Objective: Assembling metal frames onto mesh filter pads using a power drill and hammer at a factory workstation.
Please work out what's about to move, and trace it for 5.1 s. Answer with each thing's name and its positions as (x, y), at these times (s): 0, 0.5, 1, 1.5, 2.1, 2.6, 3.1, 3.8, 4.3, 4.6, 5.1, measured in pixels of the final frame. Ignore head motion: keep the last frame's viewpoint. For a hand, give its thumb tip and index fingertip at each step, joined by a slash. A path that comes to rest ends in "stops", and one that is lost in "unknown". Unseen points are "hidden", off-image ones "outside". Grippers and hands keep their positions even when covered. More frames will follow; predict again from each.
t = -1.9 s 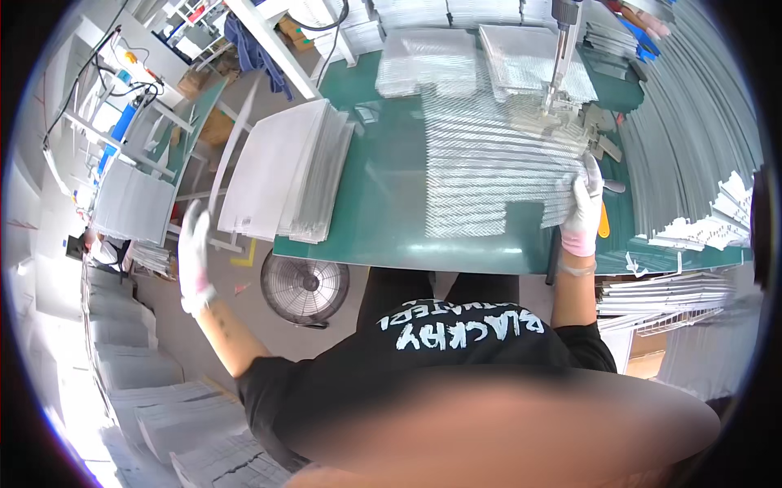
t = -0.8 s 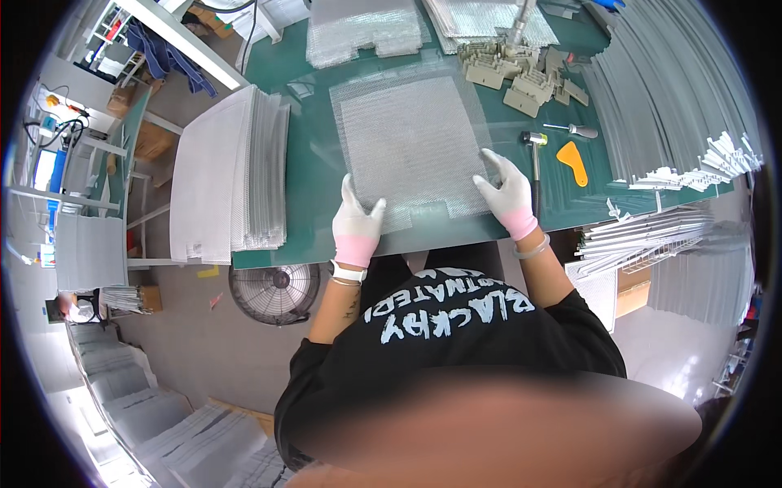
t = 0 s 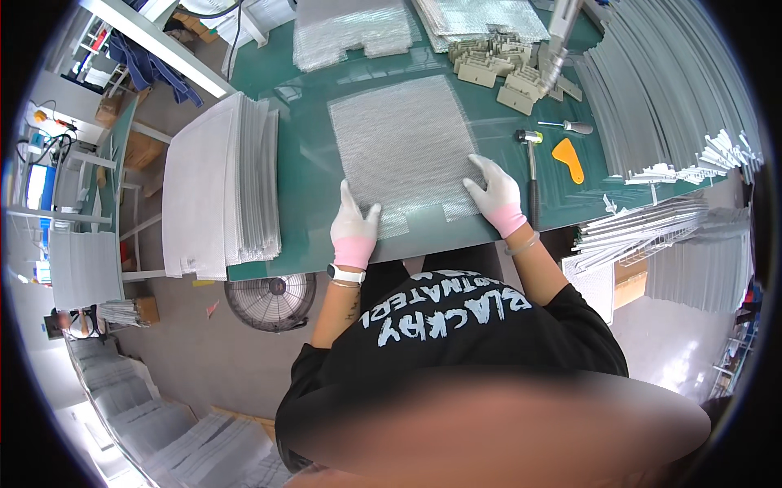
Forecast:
notched metal mesh sheet: (479, 16) (479, 16) outside outside (356, 78) (401, 131) (404, 145) (402, 146) (404, 183) stops
beige plastic latch: hidden hidden hidden hidden hidden hidden hidden (523, 84) (508, 102) (431, 283) (425, 263)
left hand: (377, 206)/(343, 181) (375, 203)/(349, 167) (374, 217)/(345, 179) (380, 229)/(348, 189) (382, 181)/(378, 153) (381, 193)/(338, 160) (377, 193)/(344, 166) (372, 193)/(366, 158) (391, 285)/(390, 274) (393, 257)/(409, 256) (416, 263)/(421, 259)
right hand: (469, 181)/(474, 156) (473, 168)/(474, 153) (448, 18)/(471, 2) (486, 3)/outside (415, 218)/(424, 170) (478, 169)/(495, 121) (466, 170)/(472, 144) (495, 106)/(494, 94) (500, 110)/(508, 97) (435, 283)/(427, 279) (429, 264)/(424, 260)

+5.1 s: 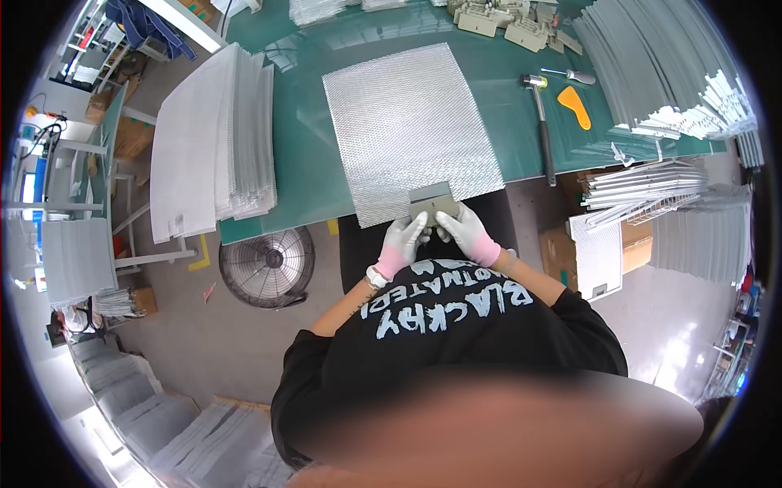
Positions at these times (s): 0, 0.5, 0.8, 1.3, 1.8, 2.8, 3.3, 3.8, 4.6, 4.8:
notched metal mesh sheet: (408, 132) (408, 132) (408, 132) (425, 155) (420, 149) (403, 105) stops
beige plastic latch: (434, 210) (432, 206) (437, 199) (483, 215) (473, 205) (429, 156) stops
bendable aluminium frame strip: hidden hidden hidden hidden hidden (644, 207) (567, 198) (493, 204) (467, 283) (462, 277)
left hand: (422, 216)/(427, 213) (408, 210)/(426, 208) (418, 219)/(434, 218) (474, 206)/(479, 172) (455, 192)/(467, 165) (482, 238)/(489, 232) (548, 214)/(554, 200) (463, 198)/(471, 178) (365, 202)/(369, 212) (371, 206)/(348, 191)
right hand: (438, 215)/(431, 212) (457, 197)/(453, 207) (436, 210)/(425, 224) (490, 199)/(475, 200) (468, 184)/(454, 189) (627, 217)/(616, 222) (576, 210)/(563, 208) (605, 212)/(582, 199) (633, 79)/(616, 83) (518, 60)/(509, 63)

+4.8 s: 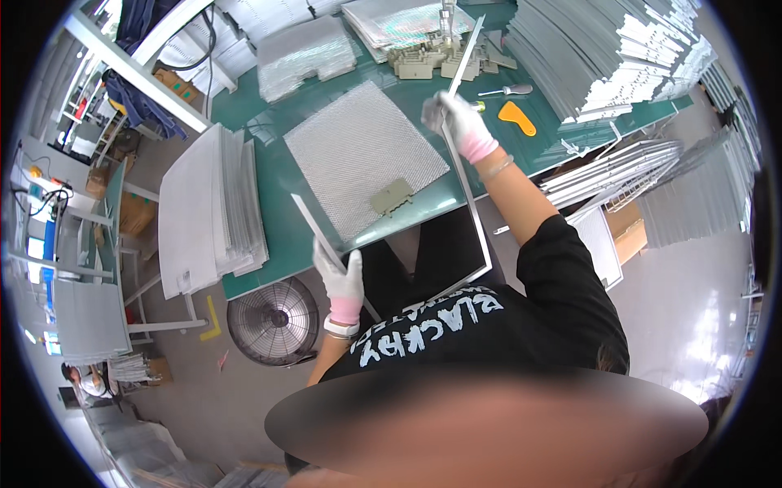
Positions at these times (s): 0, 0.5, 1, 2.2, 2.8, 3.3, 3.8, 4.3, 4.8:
notched metal mesh sheet: (364, 159) (364, 151) (364, 162) (341, 123) (336, 138) (337, 142) (337, 145) (333, 151) (346, 141)
beige plastic latch: (391, 196) (392, 189) (375, 214) (349, 164) (354, 178) (356, 184) (358, 187) (356, 191) (360, 185)
bendable aluminium frame strip: (437, 296) (442, 287) (435, 291) (465, 251) (470, 275) (469, 277) (475, 279) (461, 287) (471, 288)
left hand: (346, 249)/(324, 239) (315, 145)/(302, 148) (419, 222)/(434, 224) (398, 141)/(399, 135) (408, 148)/(415, 146) (394, 169)/(405, 163) (397, 172)/(408, 164) (397, 170)/(404, 162) (404, 166)/(412, 163)
right hand: (447, 93)/(440, 98) (421, 144)/(420, 139) (440, 185)/(433, 178) (436, 189)/(431, 165) (420, 152)/(415, 135) (411, 161)/(409, 148) (412, 159)/(417, 142) (414, 161)/(413, 142) (429, 171)/(424, 147)

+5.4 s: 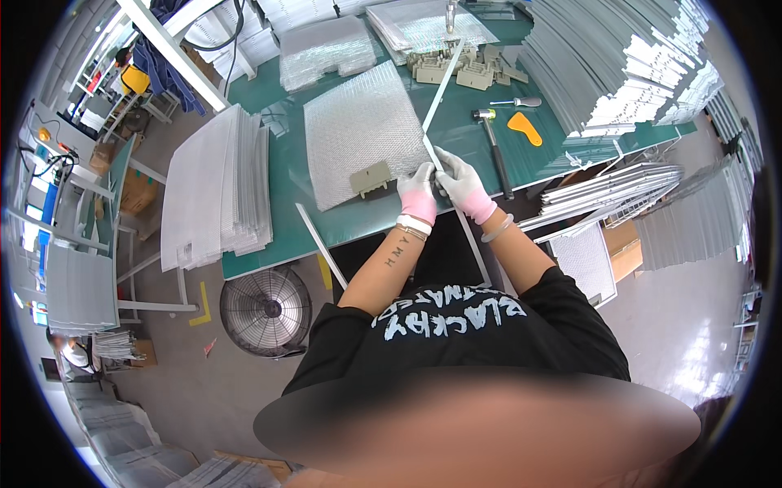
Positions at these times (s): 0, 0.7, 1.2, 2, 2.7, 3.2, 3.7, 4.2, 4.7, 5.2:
notched metal mesh sheet: (363, 133) (354, 135) (377, 101) (296, 59) outside (324, 18) (330, 39) (333, 44) (365, 121) (361, 118)
beige plastic latch: (370, 177) (365, 176) (404, 177) (353, 168) (363, 102) (366, 114) (370, 135) (369, 128) (384, 177) (374, 164)
bendable aluminium frame strip: (470, 283) (424, 298) (426, 294) (392, 264) (380, 184) (384, 181) (387, 177) (383, 170) (387, 183) (376, 169)
left hand: (427, 164)/(429, 163) (294, 197)/(300, 189) (334, 198)/(311, 168) (262, 224)/(242, 209) (274, 121)/(264, 106) (292, 137)/(278, 128) (258, 127)/(252, 104) (271, 120)/(266, 104) (318, 170)/(314, 163) (264, 143)/(260, 120)
right hand: (438, 174)/(434, 150) (424, 156)/(416, 153) (470, 163)/(453, 147) (435, 120)/(422, 98) (449, 75)/(442, 64) (443, 88)/(439, 73) (451, 72)/(445, 61) (451, 65)/(461, 77) (441, 135)/(441, 122) (453, 81)/(447, 63)

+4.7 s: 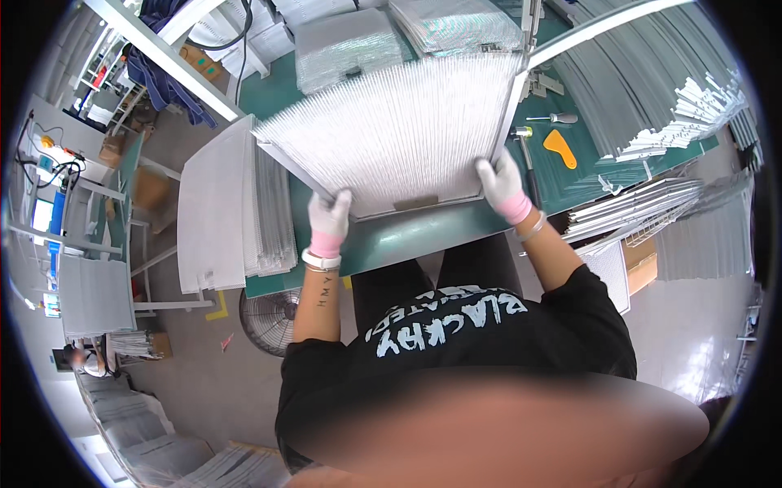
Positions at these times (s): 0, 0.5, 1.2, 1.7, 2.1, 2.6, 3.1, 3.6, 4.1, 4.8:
notched metal mesh sheet: (397, 140) (398, 151) (434, 277) (437, 282) (430, 276) (395, 164) (390, 164) (383, 143) (384, 136) (422, 261)
bendable aluminium frame strip: (419, 209) (415, 209) (413, 202) (441, 196) (460, 193) (417, 201) (409, 197) (412, 205) stops
left hand: (346, 192)/(341, 183) (288, 172)/(282, 146) (375, 249)/(383, 224) (418, 222)/(432, 208) (454, 211)/(464, 197) (282, 183)/(271, 169) (293, 193)/(288, 181) (373, 215)/(326, 202) (375, 216)/(328, 203) (364, 236)/(372, 227)
right hand: (478, 159)/(478, 144) (500, 112)/(493, 87) (551, 270)/(539, 258) (538, 292)/(547, 263) (539, 276)/(541, 257) (479, 113)/(475, 114) (492, 106)/(478, 108) (471, 77)/(473, 87) (465, 67)/(486, 91) (543, 206)/(538, 222)

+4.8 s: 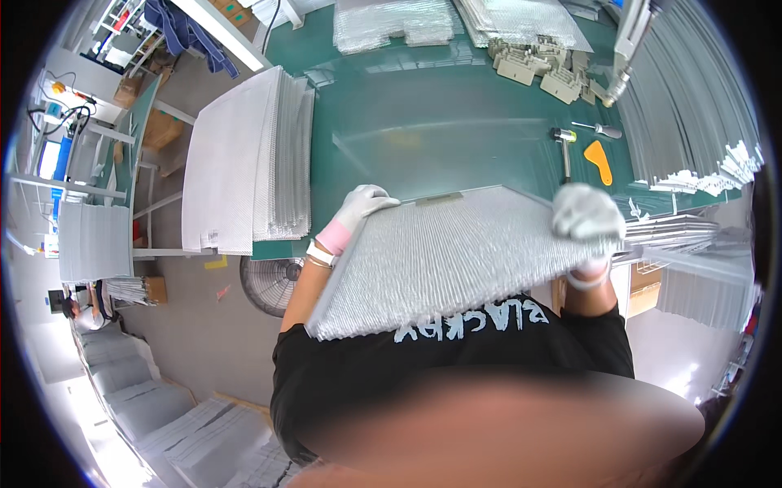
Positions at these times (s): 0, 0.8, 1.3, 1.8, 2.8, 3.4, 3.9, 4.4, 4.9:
notched metal mesh sheet: (446, 254) (440, 175) (428, 141) (429, 128) (426, 123) (426, 123) (426, 145) (441, 135) (443, 168)
beige plastic latch: (439, 199) (435, 195) (433, 191) (438, 188) (436, 186) (437, 186) (430, 188) (450, 198) (455, 209)
bendable aluminium frame strip: (440, 194) (443, 189) (434, 196) (440, 193) (437, 192) (439, 193) (431, 196) (452, 206) (457, 217)
left hand: (383, 210)/(394, 201) (392, 203)/(379, 189) (319, 148)/(311, 160) (387, 183)/(337, 156) (384, 198)/(373, 187) (391, 194)/(361, 176) (300, 151)/(297, 155) (315, 124)/(314, 125) (358, 148)/(326, 120)
right hand: (596, 238)/(580, 245) (595, 151)/(573, 143) (559, 83)/(560, 101) (550, 81)/(551, 98) (551, 78)/(557, 103) (549, 78)/(564, 109) (552, 104)/(543, 90) (570, 95)/(569, 39) (497, 125)/(424, 107)

